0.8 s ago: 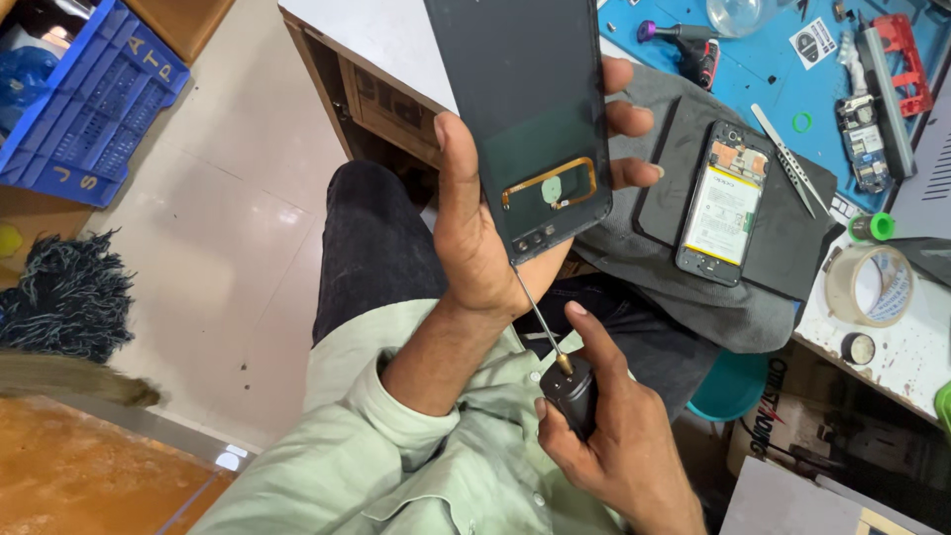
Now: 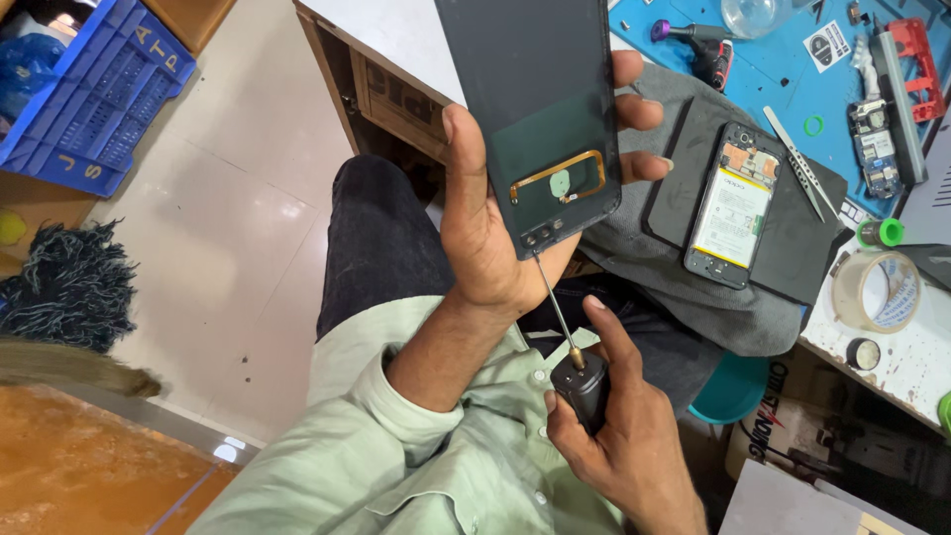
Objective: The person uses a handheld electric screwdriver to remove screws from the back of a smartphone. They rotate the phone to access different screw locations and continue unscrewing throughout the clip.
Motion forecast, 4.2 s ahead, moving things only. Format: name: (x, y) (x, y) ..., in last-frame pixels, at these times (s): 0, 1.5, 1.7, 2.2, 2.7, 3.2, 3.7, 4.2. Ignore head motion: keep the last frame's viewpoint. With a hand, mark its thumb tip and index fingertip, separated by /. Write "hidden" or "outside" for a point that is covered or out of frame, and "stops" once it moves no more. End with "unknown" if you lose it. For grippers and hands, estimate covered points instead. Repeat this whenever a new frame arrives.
black phone back cover: (535, 98) (537, 99) (533, 97) (542, 93) (534, 95) (696, 195) (574, 273) (537, 298)
black electric screwdriver: (581, 385) (598, 376) (582, 388) (649, 356) (632, 370) (693, 331) (568, 415) (640, 396)
left hand: (440, 120)/(574, 93) (448, 130)/(580, 98) (445, 127)/(582, 100) (454, 127)/(588, 100) (445, 118)/(587, 95) (620, 149)/(733, 177) (619, 170)/(684, 138) (615, 157)/(578, 223)
right hand: (558, 399)/(607, 299) (570, 390)/(626, 294) (560, 397)/(612, 300) (612, 364)/(687, 270) (606, 379)/(667, 283) (674, 293)/(725, 259) (572, 385)/(592, 332) (618, 405)/(673, 318)

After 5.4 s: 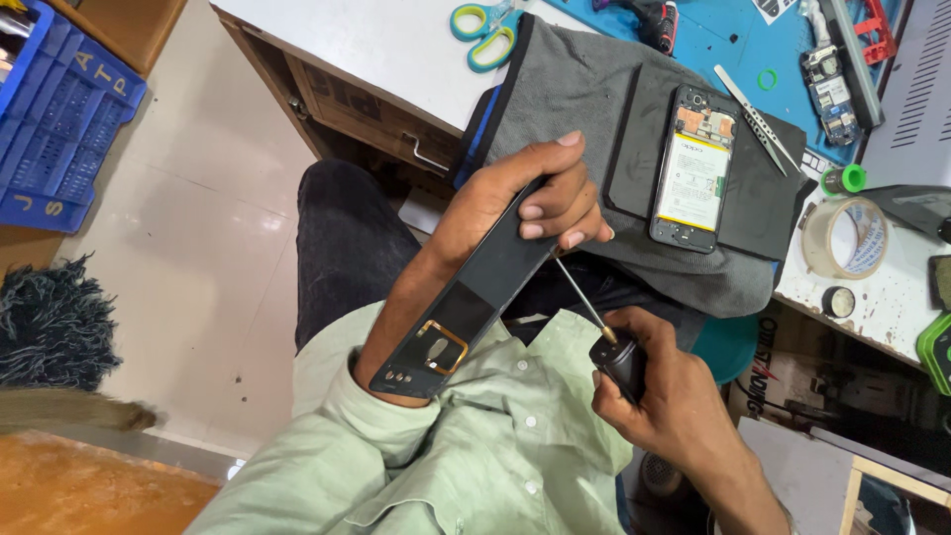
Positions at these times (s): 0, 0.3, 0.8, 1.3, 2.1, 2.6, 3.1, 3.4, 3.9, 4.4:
black electric screwdriver: (620, 363) (621, 363) (623, 366) (618, 374) (624, 363) (610, 374) (601, 379) (596, 382) (591, 391) (612, 369)
left hand: (567, 132)/(523, 211) (569, 133)/(525, 209) (574, 133)/(528, 208) (569, 132)/(528, 208) (567, 124)/(528, 204) (564, 122)/(524, 200) (559, 119)/(519, 198) (556, 115)/(519, 196) stops
right hand: (599, 376)/(631, 317) (601, 380)/(635, 316) (604, 386)/(635, 307) (600, 392)/(629, 317) (600, 381)/(638, 311) (593, 393)/(616, 321) (586, 402)/(602, 326) (583, 405)/(594, 331) (578, 410)/(584, 336) (590, 388)/(618, 317)

